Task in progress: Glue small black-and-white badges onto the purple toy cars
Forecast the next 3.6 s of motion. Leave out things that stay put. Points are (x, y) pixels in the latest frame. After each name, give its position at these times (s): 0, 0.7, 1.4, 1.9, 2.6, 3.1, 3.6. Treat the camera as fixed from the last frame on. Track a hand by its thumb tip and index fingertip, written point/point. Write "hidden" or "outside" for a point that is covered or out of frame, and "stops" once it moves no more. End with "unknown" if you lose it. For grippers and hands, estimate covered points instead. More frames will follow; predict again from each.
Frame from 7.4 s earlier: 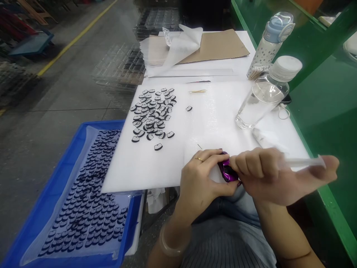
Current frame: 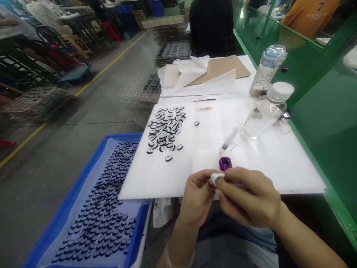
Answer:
white wiping cloth: (218, 179) (244, 177) (251, 176) (244, 178) (234, 175) (291, 152) (287, 157)
small black-and-white badge: (211, 182) (220, 183) (229, 179) (228, 175) hidden hidden hidden
left hand: (223, 181)/(224, 174) (220, 185)/(224, 178) (227, 183)/(231, 176) (224, 176)/(229, 168) (225, 182)/(229, 167) (232, 184)/(230, 176) (231, 185)/(230, 174)
right hand: (230, 188)/(221, 187) (245, 178)/(238, 174) (249, 176)/(247, 176) (236, 175)/(236, 176) (238, 180)/(232, 176) (288, 145)/(288, 142) (251, 167)/(246, 166)

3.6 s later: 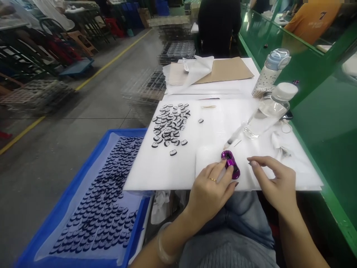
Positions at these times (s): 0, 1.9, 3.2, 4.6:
red utility knife: hidden (203, 94) (236, 211) (255, 213)
left hand: (234, 178)/(233, 168) (196, 81)/(190, 88) (250, 213)/(247, 203) (247, 220)/(253, 204)
right hand: (253, 161)/(248, 161) outside/(354, 157) (253, 195)/(251, 199) (254, 199)/(250, 195)

